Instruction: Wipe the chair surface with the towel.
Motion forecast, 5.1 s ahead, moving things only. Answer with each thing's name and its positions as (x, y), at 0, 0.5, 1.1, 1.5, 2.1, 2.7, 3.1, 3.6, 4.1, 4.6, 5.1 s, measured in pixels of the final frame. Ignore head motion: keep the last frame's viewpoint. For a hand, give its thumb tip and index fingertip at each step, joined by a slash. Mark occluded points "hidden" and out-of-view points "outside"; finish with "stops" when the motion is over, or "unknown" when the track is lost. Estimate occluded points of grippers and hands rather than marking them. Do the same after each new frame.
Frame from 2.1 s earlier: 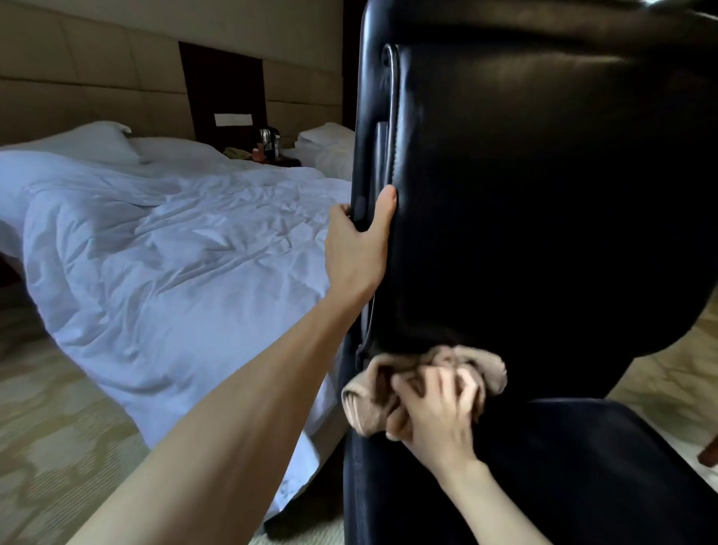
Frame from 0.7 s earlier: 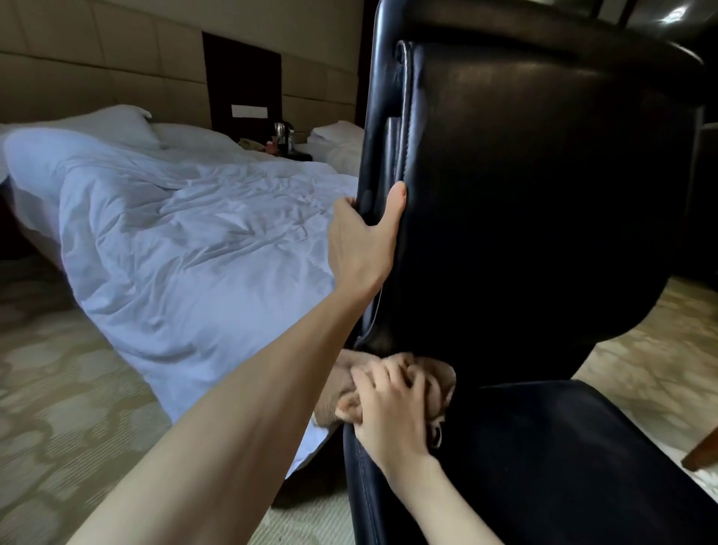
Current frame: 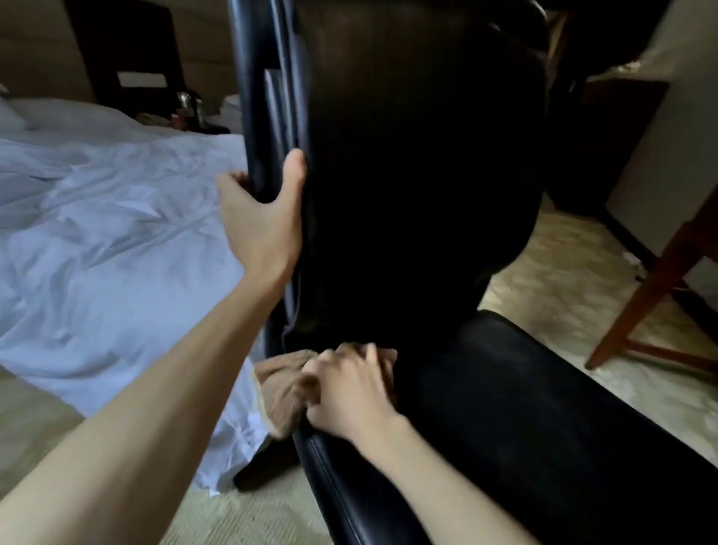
brown towel: (314, 385) (537, 413) (522, 317) (451, 321) (471, 351) (390, 532) (438, 416) (516, 448) outside (689, 488) (604, 542)
black leather swivel chair: (415, 247) (414, 272) (341, 288) (301, 293) (357, 283) (354, 303) (348, 306) (362, 331) (377, 342) (370, 346) (399, 338)
left hand: (290, 153)/(262, 185) (477, 353)/(463, 335) (430, 339)/(406, 306) (412, 338)/(395, 301) (413, 319)/(415, 327) (367, 346)/(390, 358) (362, 352)/(386, 363) (450, 387)/(447, 388) (452, 385)/(448, 386) (466, 422)/(444, 402) (509, 408)/(478, 372)
right hand: (315, 402)/(317, 386) (507, 440)/(534, 415) (506, 320)/(519, 308) (421, 352)/(425, 330) (455, 305)/(458, 290) outside/(372, 531) (413, 449)/(422, 433) (504, 448)/(498, 428) outside (683, 493)/(688, 502) outside

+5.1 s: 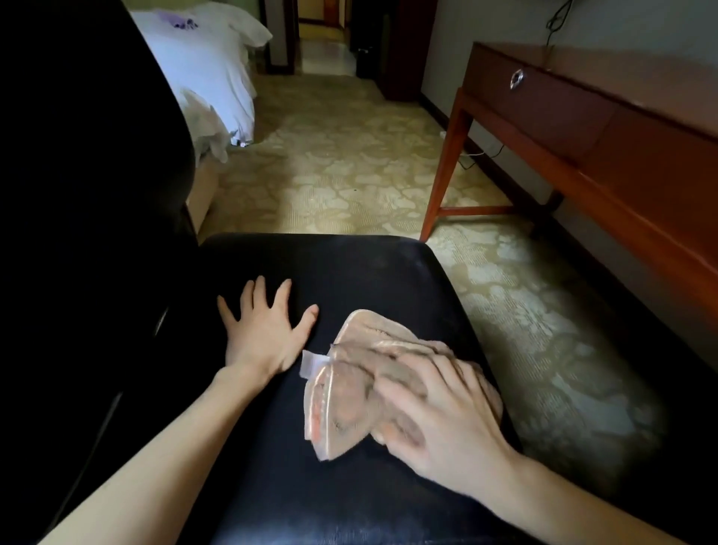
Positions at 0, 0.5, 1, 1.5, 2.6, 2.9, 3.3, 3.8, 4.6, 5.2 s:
brown towel: (381, 382) (375, 218) (299, 272) (344, 275) (383, 369) (372, 349) (176, 360) outside outside hidden
black leather swivel chair: (146, 281) (102, 290) (81, 299) (32, 313) (97, 273) hidden hidden hidden hidden outside
left hand: (311, 304)/(285, 280) (312, 308)/(281, 279) (268, 309)/(258, 301) (260, 310)/(252, 299) (289, 336)/(274, 316) (125, 436)/(169, 411) unknown
right hand: (380, 434)/(379, 388) (362, 218)/(372, 219) (287, 301)/(292, 295) (326, 275)/(333, 260) (392, 430)/(382, 387) (349, 384)/(358, 350) (196, 311)/(202, 284) outside unknown

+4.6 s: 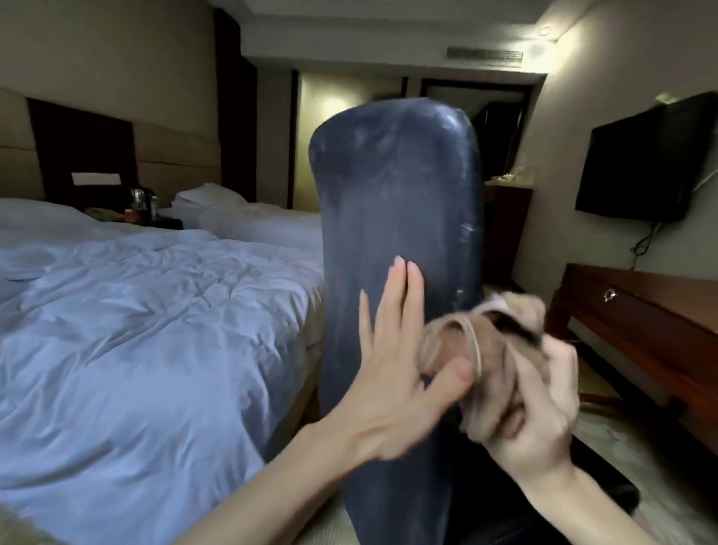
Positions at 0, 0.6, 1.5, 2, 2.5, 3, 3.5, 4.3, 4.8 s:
brown towel: (488, 362) outside outside (547, 390) outside (451, 420) (514, 162) (450, 138) (411, 371)
black leather swivel chair: (404, 326) (486, 334) (556, 363) (569, 344) (529, 358) (540, 348) (519, 354) (523, 361) (529, 342)
left hand: (472, 359)/(409, 269) outside/(615, 308) (554, 147)/(542, 85) (457, 106)/(463, 110) (346, 117)/(378, 128) (359, 127)/(382, 121) (301, 197)/(382, 209) (299, 224)/(390, 238) (290, 243)/(381, 256)
right hand: (486, 369)/(487, 334) outside outside (531, 406)/(554, 363) outside (461, 441)/(428, 423) (503, 152)/(500, 90) (455, 130)/(419, 81) (399, 400)/(383, 380)

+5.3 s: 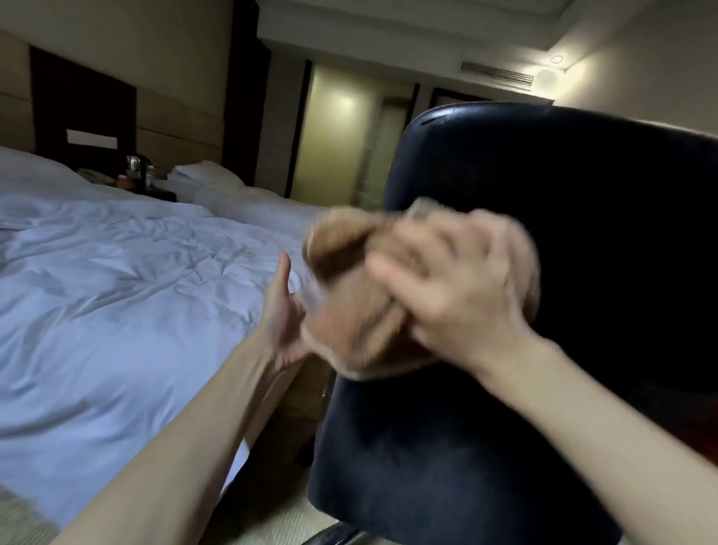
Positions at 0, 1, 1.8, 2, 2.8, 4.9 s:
brown towel: (404, 287) (443, 384) (465, 527) (547, 361) (570, 333) (480, 372)
black leather swivel chair: (527, 331) (502, 331) (535, 423) (522, 462) (540, 450) (540, 450)
left hand: (291, 251)/(358, 272) (244, 249)/(315, 266) (317, 303)/(360, 316) (333, 307)/(373, 321) (333, 315)/(372, 329) (494, 334)/(484, 307)
right hand: (416, 278)/(384, 251) (433, 390)/(418, 373) (455, 511)/(452, 504) (554, 348)/(541, 323) (627, 334)/(630, 287) unknown

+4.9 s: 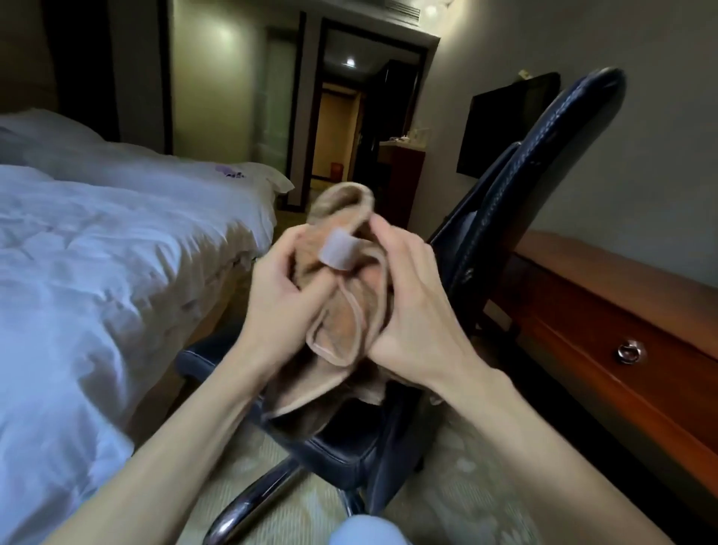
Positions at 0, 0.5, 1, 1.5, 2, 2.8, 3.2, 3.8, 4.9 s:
brown towel: (337, 303) (439, 282) (317, 349) (185, 235) (390, 190) (301, 442) (254, 410) (287, 451) (241, 399)
black leather swivel chair: (426, 365) (432, 338) (439, 303) (412, 267) (409, 272) (367, 261) (351, 285) (356, 281) (346, 295)
left hand: (344, 260)/(336, 234) (441, 231)/(442, 207) (322, 292)/(344, 304) (155, 155)/(159, 189) (151, 122)/(203, 157) (236, 272)/(243, 305) (201, 310)/(243, 333) (244, 343)/(247, 346) (204, 322)/(212, 343)

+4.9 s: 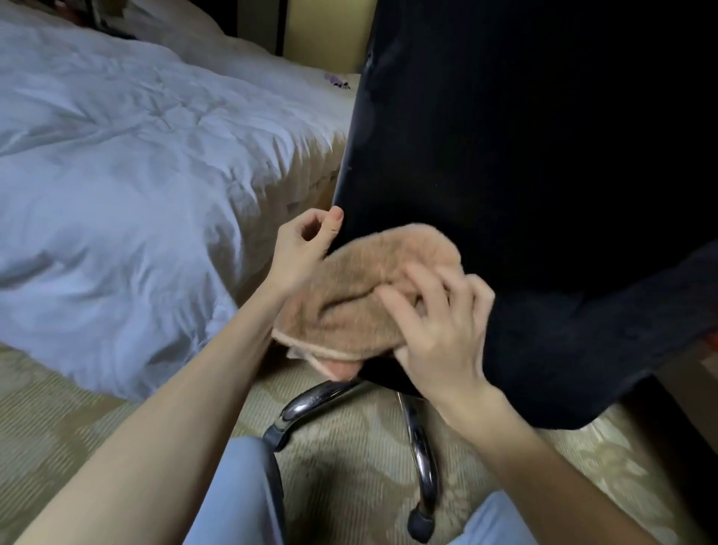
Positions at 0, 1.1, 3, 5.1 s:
brown towel: (370, 298) (424, 404) (429, 410) hidden
black leather swivel chair: (522, 208) (529, 206) (509, 187) (508, 171)
left hand: (336, 211)/(341, 235) (356, 223)/(339, 222) (342, 235)/(339, 217) (374, 151)/(347, 178)
right hand: (422, 299)/(388, 287) (429, 421)/(420, 387) (403, 434)/(385, 415) unknown

